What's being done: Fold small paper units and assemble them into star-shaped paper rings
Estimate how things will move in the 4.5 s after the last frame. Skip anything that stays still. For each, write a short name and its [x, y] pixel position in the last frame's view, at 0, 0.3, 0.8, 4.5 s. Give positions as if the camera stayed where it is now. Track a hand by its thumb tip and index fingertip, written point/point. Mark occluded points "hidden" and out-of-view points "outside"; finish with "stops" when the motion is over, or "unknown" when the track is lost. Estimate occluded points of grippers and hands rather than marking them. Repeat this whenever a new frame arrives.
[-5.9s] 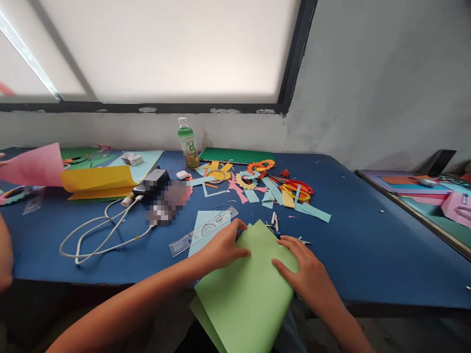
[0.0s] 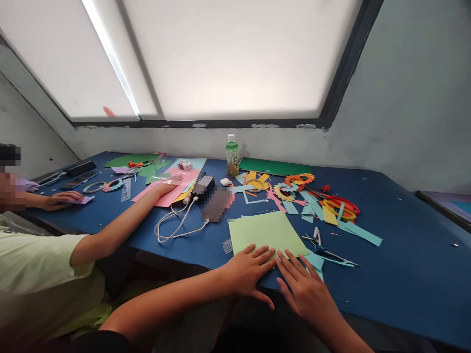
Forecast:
left hand: [278, 310]/[280, 258] [258, 310]/[263, 263] [206, 219]/[207, 221] [200, 178]/[201, 172]
right hand: [283, 278]/[276, 259] [286, 273]/[277, 261] [297, 270]/[292, 256] [294, 268]/[290, 252]

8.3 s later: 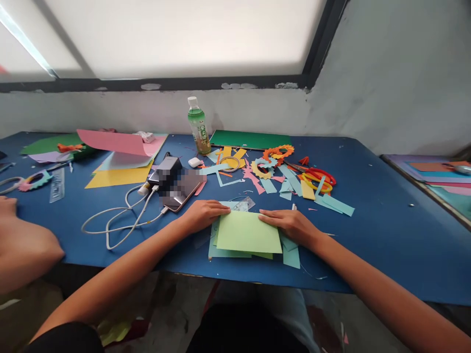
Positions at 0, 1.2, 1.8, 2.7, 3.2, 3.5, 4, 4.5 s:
left hand: [223, 212]/[231, 214] [221, 231]/[234, 210] [220, 224]/[234, 210] [221, 220]/[227, 214] [220, 217]/[227, 215] [221, 216]/[228, 216] [217, 219]/[227, 214] [219, 220]/[227, 214]
right hand: [275, 219]/[258, 217] [274, 223]/[255, 222] [274, 222]/[255, 222] [272, 223]/[257, 220] [266, 229]/[250, 227] stops

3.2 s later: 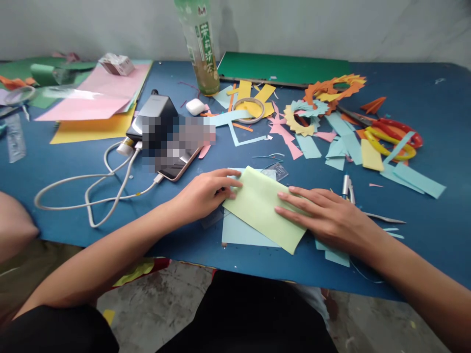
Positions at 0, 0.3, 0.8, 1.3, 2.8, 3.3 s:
light green paper sheet: [266, 209] [266, 207] [266, 208] [266, 208] [277, 218] [276, 215]
left hand: [234, 192]/[243, 189] [235, 191]/[244, 190] [229, 195]/[244, 188] [233, 197]/[244, 188] [279, 217]/[285, 184] [278, 219]/[287, 183]
right hand: [303, 213]/[279, 208] [301, 214]/[276, 209] [301, 213]/[277, 208] [300, 215]/[276, 208] [299, 217]/[274, 208] [267, 242]/[276, 193]

